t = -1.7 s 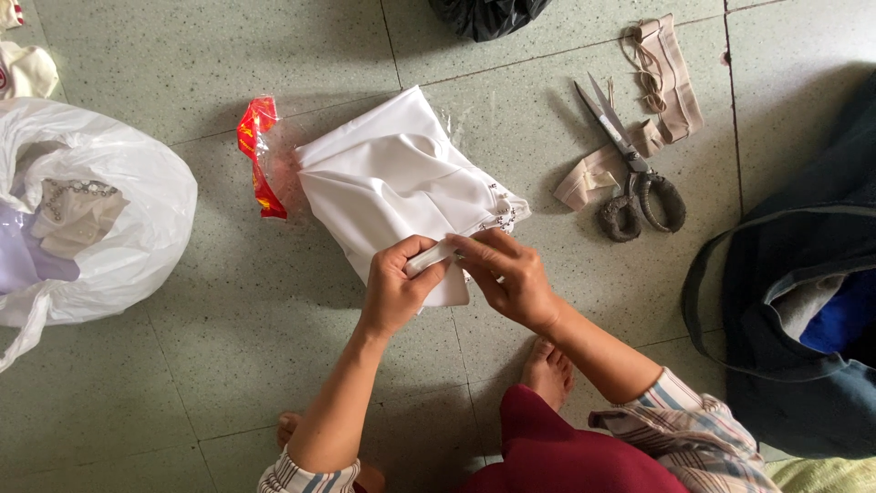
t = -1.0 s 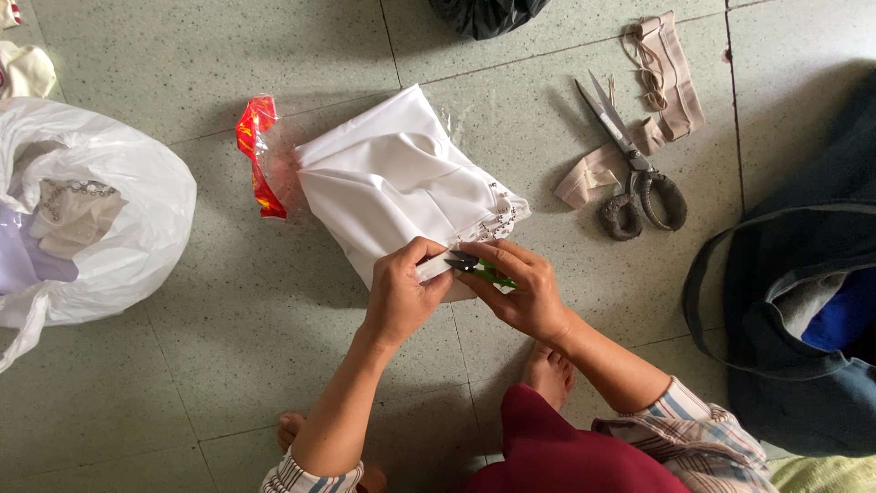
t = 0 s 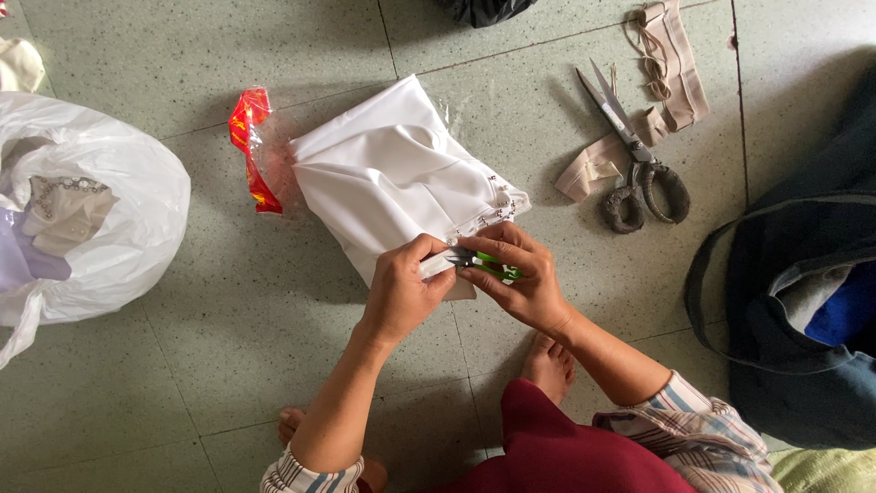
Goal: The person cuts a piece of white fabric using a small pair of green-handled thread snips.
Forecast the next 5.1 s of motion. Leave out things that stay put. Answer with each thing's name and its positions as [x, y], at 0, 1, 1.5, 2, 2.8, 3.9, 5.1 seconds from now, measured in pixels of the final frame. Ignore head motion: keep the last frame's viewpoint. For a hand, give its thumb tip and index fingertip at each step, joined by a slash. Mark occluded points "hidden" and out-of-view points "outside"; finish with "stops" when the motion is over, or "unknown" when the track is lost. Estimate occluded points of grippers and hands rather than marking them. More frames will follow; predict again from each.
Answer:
green-handled thread snips: [487, 264] [480, 275] [508, 259] [498, 266] [512, 253] [519, 233] [505, 282]
right hand: [461, 269]/[461, 240] [452, 272]/[449, 249] [479, 252]/[475, 249] [481, 271]/[483, 261] [488, 259]/[491, 249] [477, 251]/[480, 240] [472, 276]/[464, 269]

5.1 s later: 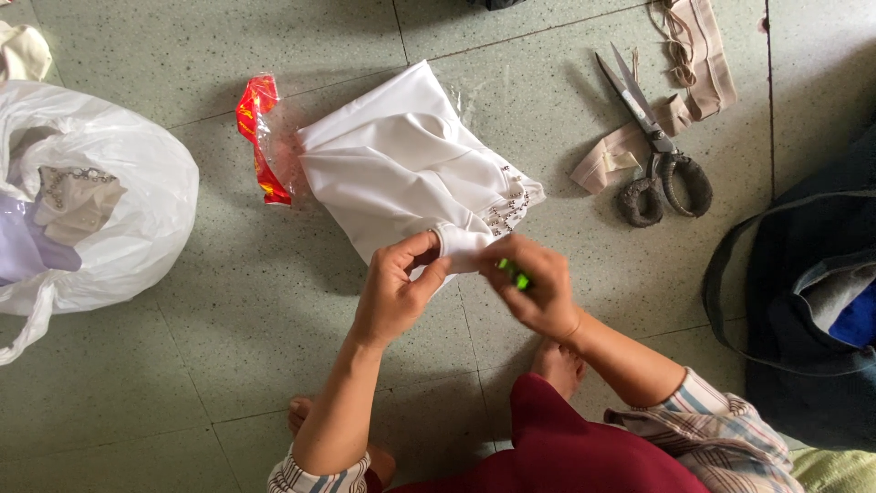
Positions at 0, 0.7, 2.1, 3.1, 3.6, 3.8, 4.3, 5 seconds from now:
green-handled thread snips: [513, 274] [498, 257] [485, 274] [474, 254] [469, 254] [472, 252] [479, 277] [507, 234]
left hand: [454, 262]/[464, 260] [466, 258]/[476, 242] [464, 276]/[475, 271] [411, 282]/[433, 255] [417, 281]/[439, 261] [417, 281]/[439, 259] [427, 274]/[440, 243] [470, 260]/[470, 237]
right hand: [480, 267]/[471, 260] [481, 250]/[481, 247] [475, 271]/[480, 250] [462, 266]/[448, 235] [451, 262]/[443, 245] [451, 260]/[445, 245] [445, 289]/[455, 232] [464, 252]/[470, 248]

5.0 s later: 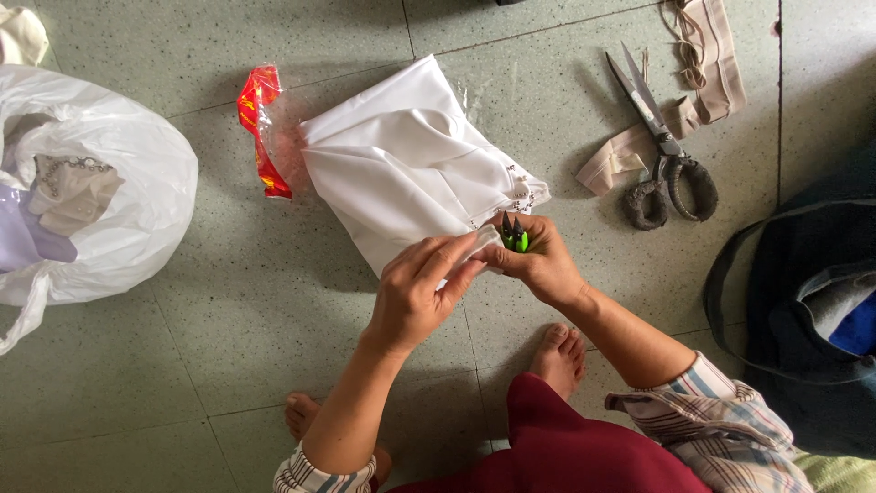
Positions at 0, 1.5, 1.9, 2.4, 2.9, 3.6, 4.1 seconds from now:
white fabric with embellished trim: [416, 173] [422, 176] [434, 179] stops
green-handled thread snips: [515, 234] [539, 218] [523, 284] [529, 282] [528, 285] [534, 284] [533, 280]
left hand: [477, 260]/[479, 237] [471, 266]/[477, 285] [484, 268]/[491, 278] [488, 271]/[490, 276] [492, 278]/[498, 288] [494, 278]/[499, 287] [485, 272]/[494, 279]
right hand: [470, 252]/[476, 247] [502, 235]/[505, 206] [513, 286]/[496, 278] [519, 281]/[506, 279] [517, 284]/[502, 285] stops

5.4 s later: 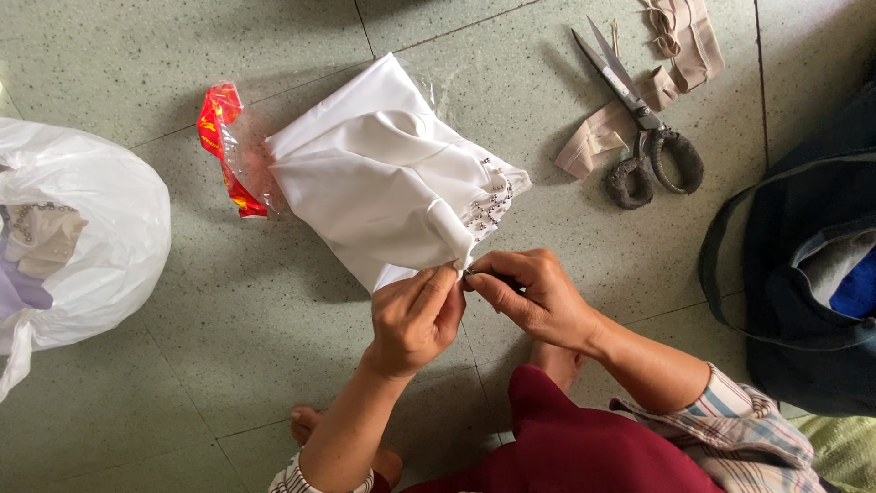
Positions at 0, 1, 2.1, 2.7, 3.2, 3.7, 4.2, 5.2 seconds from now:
white fabric with embellished trim: [390, 179] [389, 181] [386, 176] [390, 173] [390, 172] [391, 172] [389, 172] [369, 182]
green-handled thread snips: [495, 279] [496, 278] [505, 236] [503, 237] [497, 240] [480, 281] [509, 271] [519, 239]
left hand: [454, 277]/[460, 266] [458, 277]/[466, 265] [450, 263]/[460, 266] [447, 260]/[453, 249] [441, 257]/[444, 249] [441, 249]/[449, 260] [438, 246]/[449, 255] [422, 244]/[430, 249]
right hand: [473, 273]/[466, 288] [481, 276]/[471, 287] [471, 251]/[472, 250] [467, 252]/[469, 250] [462, 252]/[462, 247] [463, 266]/[458, 256] [469, 255]/[464, 245] [477, 239]/[473, 236]

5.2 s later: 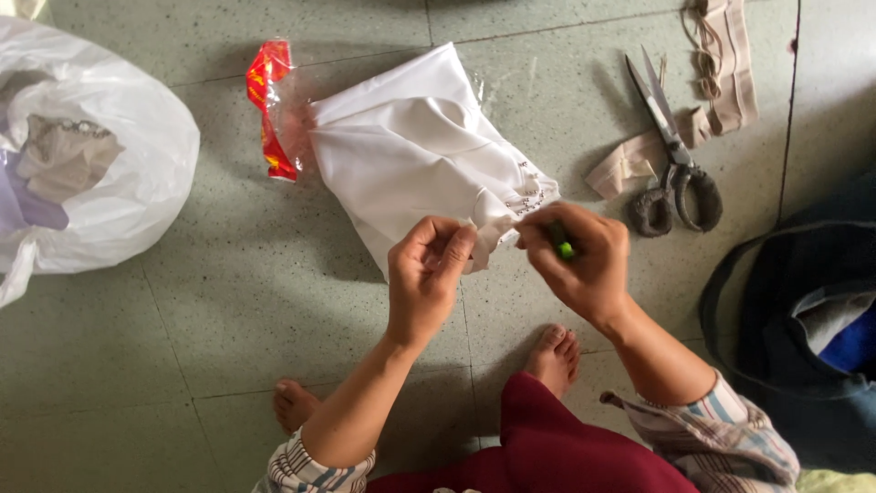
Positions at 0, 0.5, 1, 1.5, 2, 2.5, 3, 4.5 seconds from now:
white fabric with embellished trim: [427, 163] [419, 175] [421, 169] [423, 170] [419, 175] [422, 176] [426, 172] [448, 174]
green-handled thread snips: [561, 244] [573, 176] [561, 212] [569, 237] [518, 210] [510, 208] [522, 190] [497, 267]
left hand: [468, 232]/[472, 239] [444, 233]/[465, 240] [473, 236]/[479, 230] [457, 227]/[437, 242] [478, 248]/[458, 230] [459, 250]/[453, 252] [459, 246]/[457, 255] [475, 260]/[469, 267]
right hand: [519, 237]/[517, 234] [524, 165]/[532, 187] [536, 184]/[531, 212] [501, 246]/[531, 193] [479, 228]/[485, 224] [482, 257]/[466, 200] [487, 227]/[478, 181] [501, 271]/[476, 282]

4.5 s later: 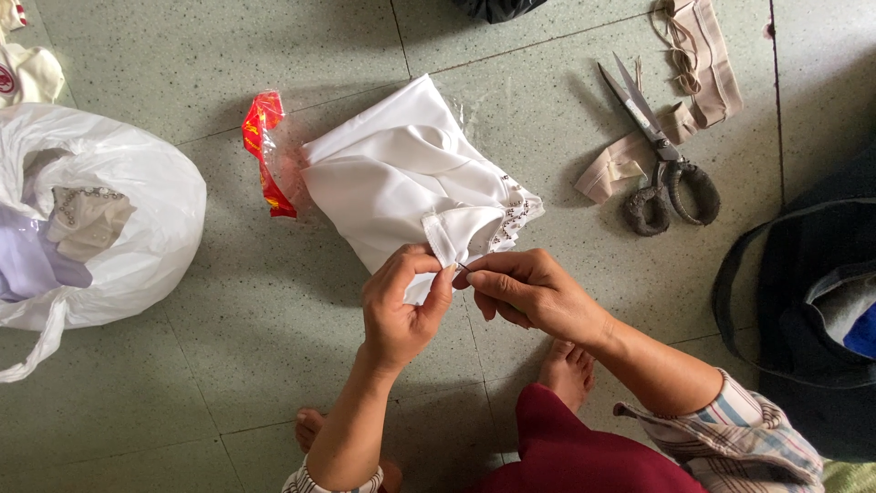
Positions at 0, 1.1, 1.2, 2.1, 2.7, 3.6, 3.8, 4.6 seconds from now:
green-handled thread snips: [472, 271] [474, 268] [475, 269] [506, 290] [503, 290] [525, 214] [530, 206] [517, 235]
left hand: [448, 266]/[443, 274] [456, 267]/[453, 274] [456, 268]/[455, 275] [445, 264]/[442, 269] [450, 257]/[446, 264] [434, 248]/[430, 243] [435, 256]/[437, 251] [411, 244]/[412, 227]
right hand: [476, 275]/[455, 288] [478, 277]/[461, 288] [477, 277]/[464, 290] [476, 270]/[471, 294] [473, 272]/[463, 290] [477, 232]/[480, 226] [484, 222]/[487, 220] [475, 246]/[467, 239]

